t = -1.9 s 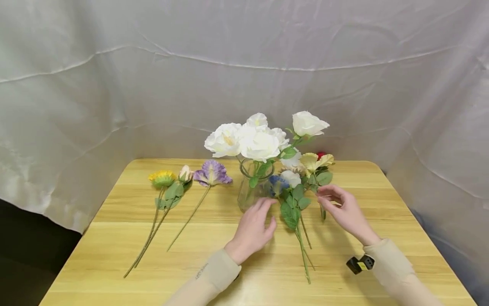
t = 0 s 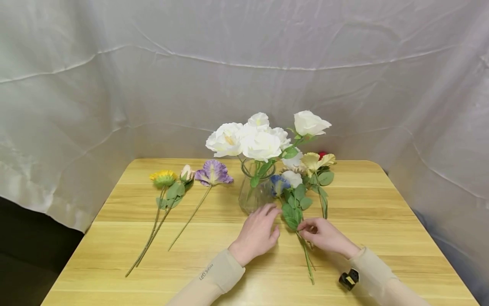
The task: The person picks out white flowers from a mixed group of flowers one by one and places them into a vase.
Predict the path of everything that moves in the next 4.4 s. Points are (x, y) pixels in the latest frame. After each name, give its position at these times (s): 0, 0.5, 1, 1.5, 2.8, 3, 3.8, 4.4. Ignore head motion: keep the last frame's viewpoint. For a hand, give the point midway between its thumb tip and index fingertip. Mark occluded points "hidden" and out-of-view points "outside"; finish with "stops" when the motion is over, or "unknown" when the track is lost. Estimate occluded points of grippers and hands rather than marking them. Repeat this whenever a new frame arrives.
white rose with leafy stem: (293, 208) (298, 202) (295, 204) (295, 205) (350, 152) (357, 139) (365, 108) (333, 129)
left hand: (281, 218) (281, 218) (280, 219) (278, 218) (264, 203) (260, 199) (253, 189) (254, 185)
right hand: (299, 232) (306, 223) (308, 225) (304, 227) (327, 189) (330, 181) (313, 146) (292, 153)

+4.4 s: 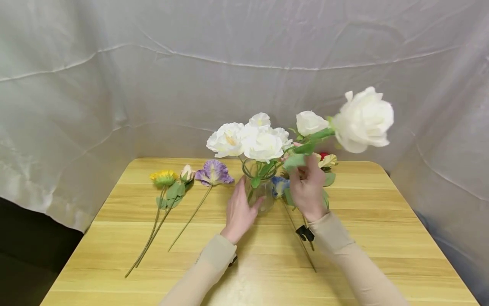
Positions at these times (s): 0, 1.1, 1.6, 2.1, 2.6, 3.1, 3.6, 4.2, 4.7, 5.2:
white rose with leafy stem: (336, 130) (304, 129) (308, 135) (298, 135) (307, 156) (305, 160) (304, 156) (300, 155) (302, 159) (302, 159)
left hand: (255, 185) (255, 185) (255, 185) (255, 185) (256, 185) (255, 185) (255, 185) (255, 186) (254, 190) (250, 195)
right hand: (293, 154) (280, 164) (280, 167) (275, 171) (280, 173) (294, 160) (292, 157) (286, 159) (286, 169) (284, 187)

